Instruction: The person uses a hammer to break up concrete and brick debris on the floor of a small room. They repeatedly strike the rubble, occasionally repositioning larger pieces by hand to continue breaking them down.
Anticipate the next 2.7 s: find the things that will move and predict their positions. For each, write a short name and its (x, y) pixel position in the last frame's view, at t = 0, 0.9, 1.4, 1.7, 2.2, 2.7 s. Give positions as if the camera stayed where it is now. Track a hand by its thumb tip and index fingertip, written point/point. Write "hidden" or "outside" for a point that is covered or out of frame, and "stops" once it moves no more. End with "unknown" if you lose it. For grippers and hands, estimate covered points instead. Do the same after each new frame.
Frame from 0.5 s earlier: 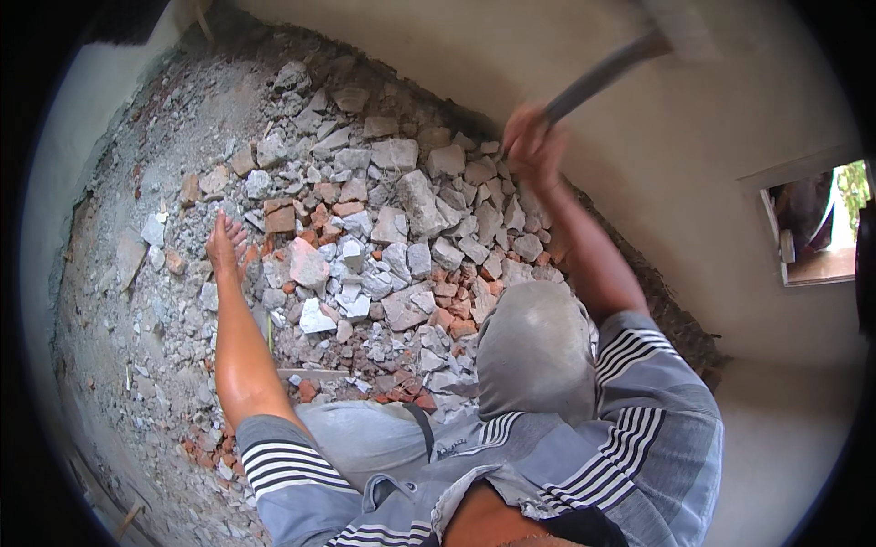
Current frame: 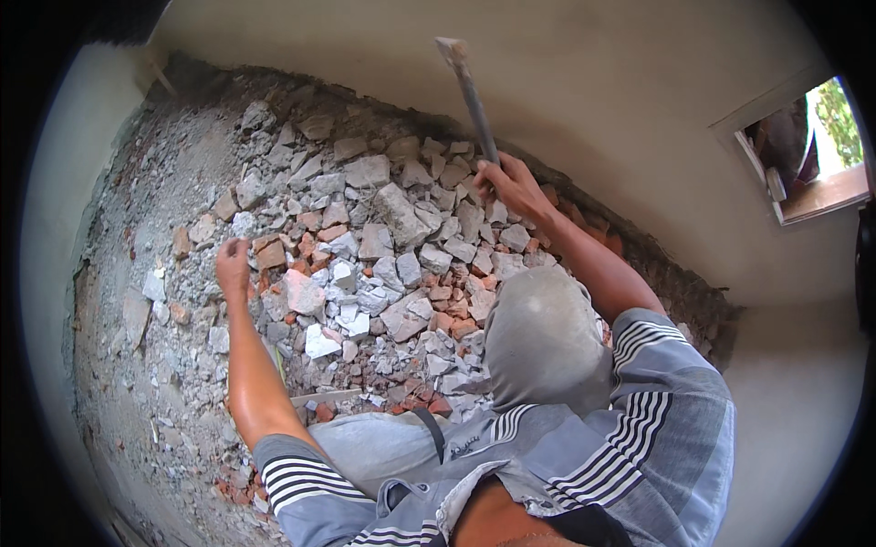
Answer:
hammer with dark handle: (474, 107) (480, 245) (484, 160) (669, 37) (462, 51) (431, 164)
left hand: (250, 238)/(242, 235) (381, 236)/(381, 209) (401, 232)/(376, 209) (397, 233)/(376, 219) stops
right hand: (483, 172)/(483, 175) (492, 272)/(499, 275) (493, 214)/(497, 220) (589, 83)/(537, 96) (462, 129)/(475, 149) (457, 211)/(467, 215)

